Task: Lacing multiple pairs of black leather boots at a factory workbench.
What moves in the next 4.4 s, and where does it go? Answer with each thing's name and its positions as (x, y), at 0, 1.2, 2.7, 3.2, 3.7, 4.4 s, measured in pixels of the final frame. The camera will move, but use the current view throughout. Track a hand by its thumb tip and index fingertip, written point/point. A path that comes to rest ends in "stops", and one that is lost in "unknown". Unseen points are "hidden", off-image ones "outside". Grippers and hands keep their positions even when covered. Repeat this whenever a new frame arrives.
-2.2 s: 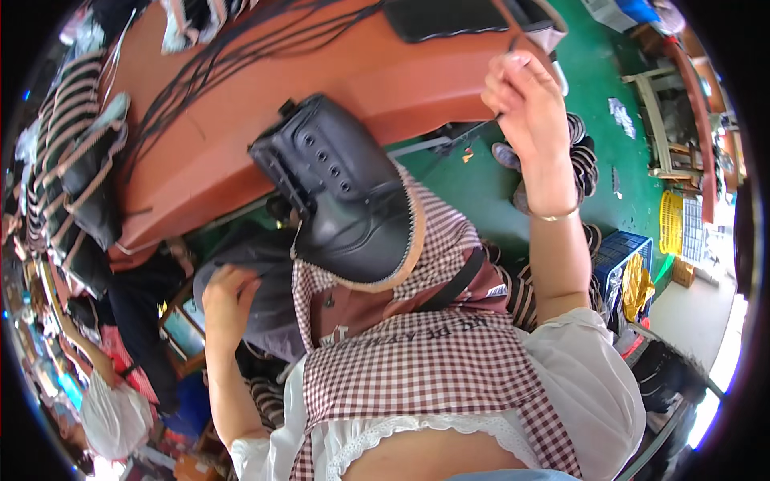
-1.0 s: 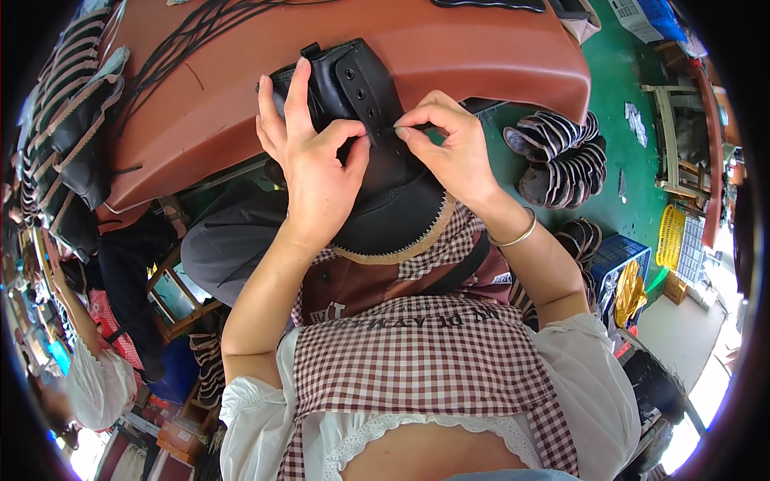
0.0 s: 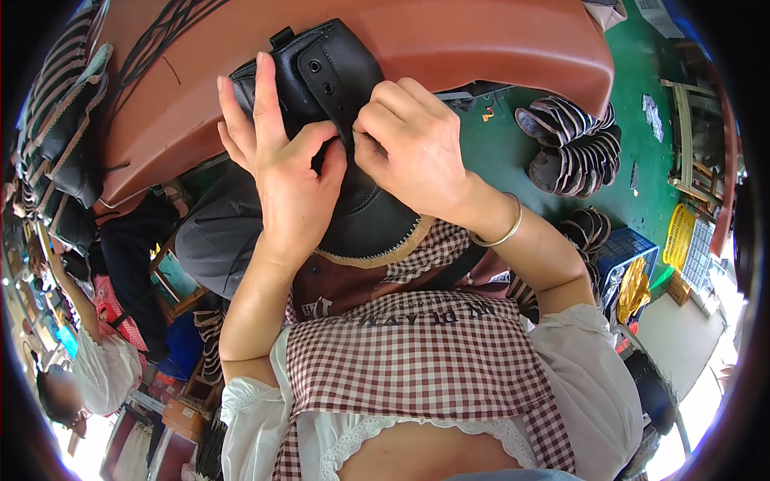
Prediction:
black leather boot upper: (349, 150) (333, 158) (329, 161) (346, 154) (340, 149) (334, 152)
black shoelace: (351, 138) (287, 155) (304, 157) (367, 102) (337, 126) (316, 141)
left hand: (331, 145)/(334, 138) (118, 248)/(120, 235) (291, 166)/(287, 158) (320, 167)/(297, 151) (275, 144)/(259, 129) (195, 191)/(191, 194)
right hand: (368, 134)/(374, 134) (253, 56)/(272, 57) (320, 141)/(318, 134) outside (370, 123)/(367, 105) (503, 68)/(503, 64)

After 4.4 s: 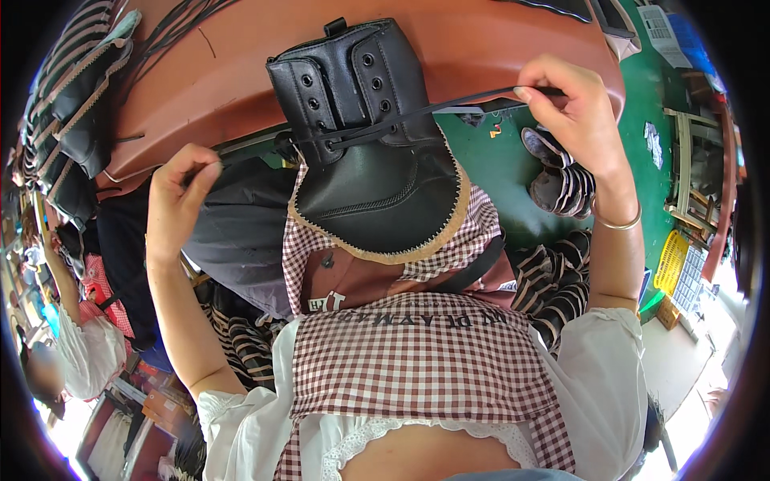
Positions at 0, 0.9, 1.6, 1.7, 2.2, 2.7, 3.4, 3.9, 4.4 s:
black leather boot upper: (367, 147) (378, 148) (384, 147) (381, 149) (367, 147) (367, 147) (358, 155) (357, 153) (364, 145)
black shoelace: (355, 132) (396, 118) (390, 116) (385, 118) (328, 138) (344, 124) (312, 118) (318, 115) (357, 110)
left hand: (212, 171)/(207, 174) (352, 115)/(355, 103) (364, 117)/(368, 110) (362, 115)/(367, 109) (65, 242)/(64, 225) (155, 132)/(159, 118) (298, 123)/(297, 116) (305, 113)/(300, 109) (306, 102)/(300, 88)
right hand: (535, 86)/(536, 83) (420, 113)/(423, 105) (405, 116)/(412, 111) (399, 111)/(408, 108) (433, 88)/(438, 72) (397, 61)/(393, 51) (338, 106)/(342, 96) (333, 89)/(336, 82) (661, 70)/(626, 31)

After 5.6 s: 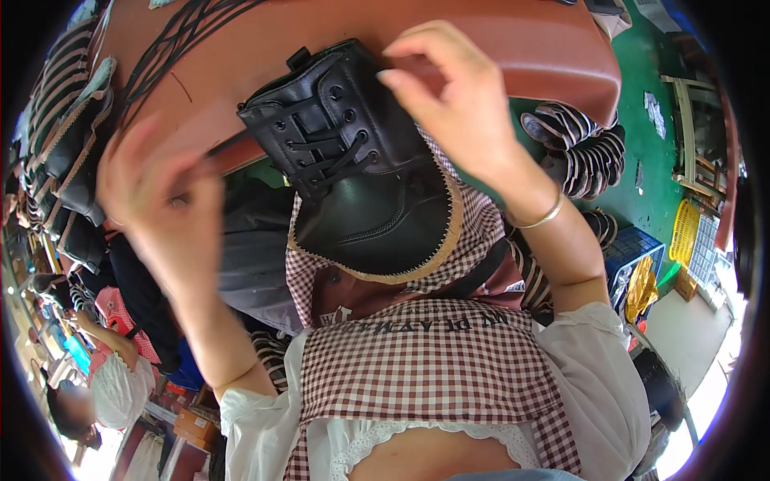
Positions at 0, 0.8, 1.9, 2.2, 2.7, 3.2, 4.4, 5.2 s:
black leather boot upper: (357, 162) (334, 188) (340, 180) (328, 195) (331, 187) (336, 191) (349, 182) (354, 174)
black shoelace: (319, 144) (277, 148) (318, 148) (315, 162) (286, 159) (298, 171) (340, 153) (342, 129)
left hand: (180, 184)/(177, 180) (278, 154)/(251, 133) (284, 185)/(271, 175) (194, 237)/(191, 230) (204, 219)/(193, 198) (287, 182)/(280, 179) (289, 117)/(293, 97) (316, 130)/(316, 124)
right hand: (378, 82)/(388, 61) (289, 138)/(291, 131) (373, 75)/(370, 61) (330, 139)/(318, 123) (313, 150)/(314, 141) (320, 163)/(324, 153) (453, 93)/(441, 85) (356, 129)/(364, 121)

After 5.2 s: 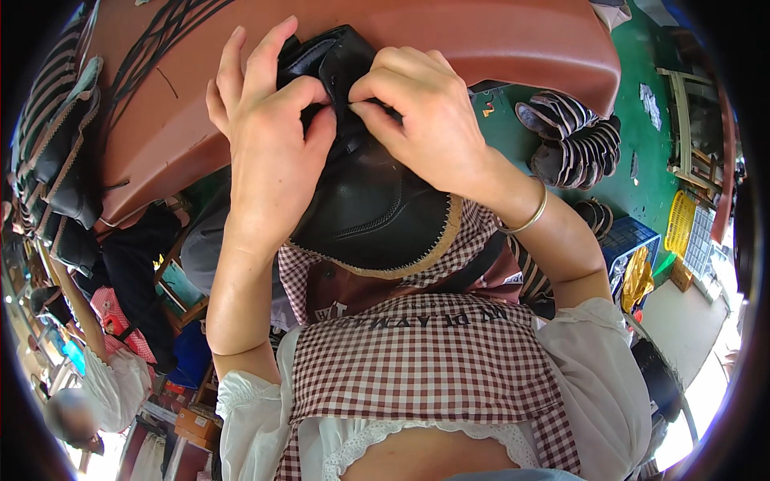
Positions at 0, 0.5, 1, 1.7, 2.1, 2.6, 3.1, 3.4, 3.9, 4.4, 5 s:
black leather boot upper: (359, 156) (347, 158) (340, 163) (335, 169) (335, 168) (335, 164) (342, 167) (342, 167) (350, 156) (355, 149) (344, 156)
black shoelace: (346, 111) (313, 132) (315, 130) (289, 135) (294, 133) (319, 121) (313, 125) (294, 110) (348, 103) (345, 97) (329, 116)
left hand: (320, 111)/(320, 104) (90, 269)/(91, 264) (92, 209)/(97, 184) (258, 127)/(260, 121) (262, 117)/(263, 115) (278, 124)/(271, 110) (292, 40)/(299, 16) (249, 65)/(257, 42) (328, 98)/(329, 90) (332, 88)/(335, 81) (268, 117)/(254, 118)
right hand: (361, 112)/(370, 103) (386, 71)/(377, 61) (332, 81)/(326, 78) (289, 97)/(281, 85) (294, 99)/(293, 91) (661, 35)/outside outside (334, 80)/(330, 69) (393, 114)/(359, 102) (387, 106)/(375, 77) (471, 18)/(470, 12)

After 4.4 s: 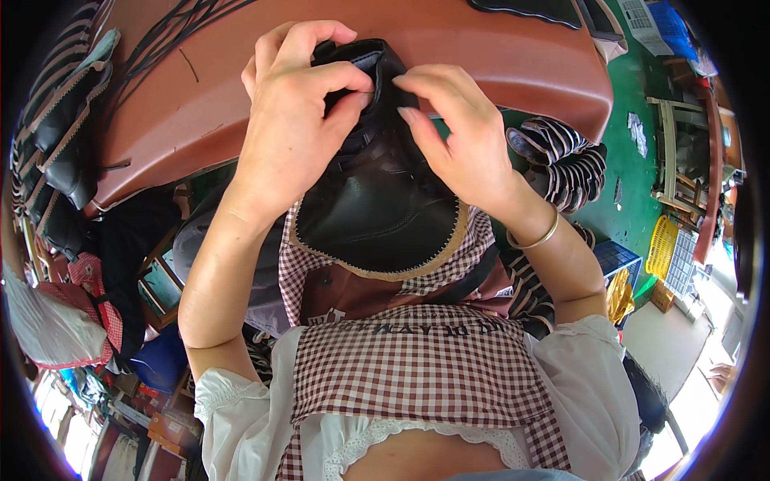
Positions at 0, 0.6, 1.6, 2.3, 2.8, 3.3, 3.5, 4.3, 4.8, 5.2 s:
black leather boot upper: (375, 159) (359, 165) hidden hidden hidden hidden hidden hidden hidden hidden
black shoelace: (367, 108) (342, 125) hidden hidden hidden hidden hidden hidden hidden hidden
black leather boot upper: hidden hidden hidden hidden (326, 131) (353, 163) (366, 148) (367, 170) (367, 170) (375, 171)
black shoelace: hidden hidden hidden hidden hidden hidden hidden (249, 139) (473, 140) (397, 137)
left hand: (354, 98)/(359, 91) (288, 118)/(273, 118) unknown
right hand: (405, 122)/(399, 92) (486, 46)/(486, 41) (334, 39)/(324, 2) (330, 46)/(326, 7) (363, 54)/(336, 68) (392, 113)/(381, 108) (400, 106)/(387, 97) (412, 132)/(415, 123) (607, 97)/(601, 92) (417, 144)/(416, 137)

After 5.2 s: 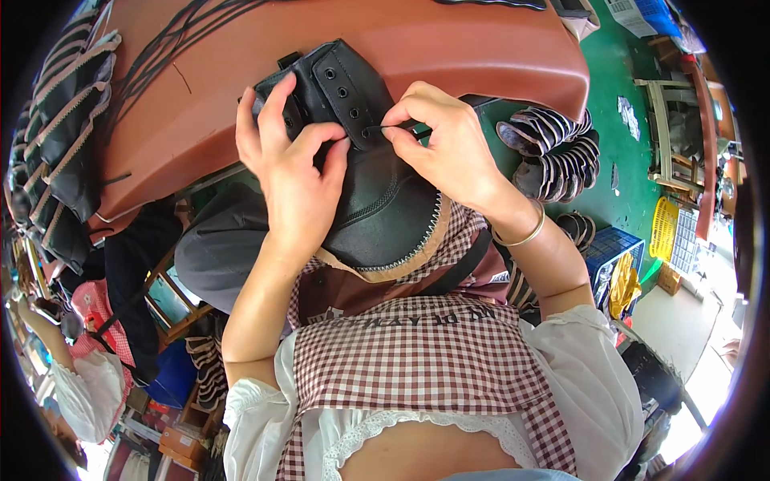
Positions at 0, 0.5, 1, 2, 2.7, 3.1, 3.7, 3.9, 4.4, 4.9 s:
black leather boot upper: (361, 162) (365, 164) (347, 165) (347, 165) (346, 166) (336, 163) (331, 167) (331, 164) (342, 170) (346, 150)
black shoelace: (378, 127) (370, 139) (295, 99) (310, 157) (274, 154) (263, 152) (242, 159) (238, 165) (266, 159) (312, 124)
left hand: (335, 147)/(335, 139) (351, 148)/(354, 144) (109, 43)/(105, 31) (146, 251)/(151, 233) (166, 227)/(169, 212) (170, 219)/(173, 206) (164, 234)/(165, 222) (150, 240)/(151, 228) (176, 235)/(176, 222) (160, 220)/(159, 205)
right hand: (397, 133)/(395, 126) (385, 142)/(388, 135) (444, 140)/(443, 131) outside (320, 84)/(323, 57) (315, 78)/(321, 56) (310, 71)/(313, 54) (310, 67)/(314, 52) (316, 71)/(320, 56) (338, 49)/(336, 31)

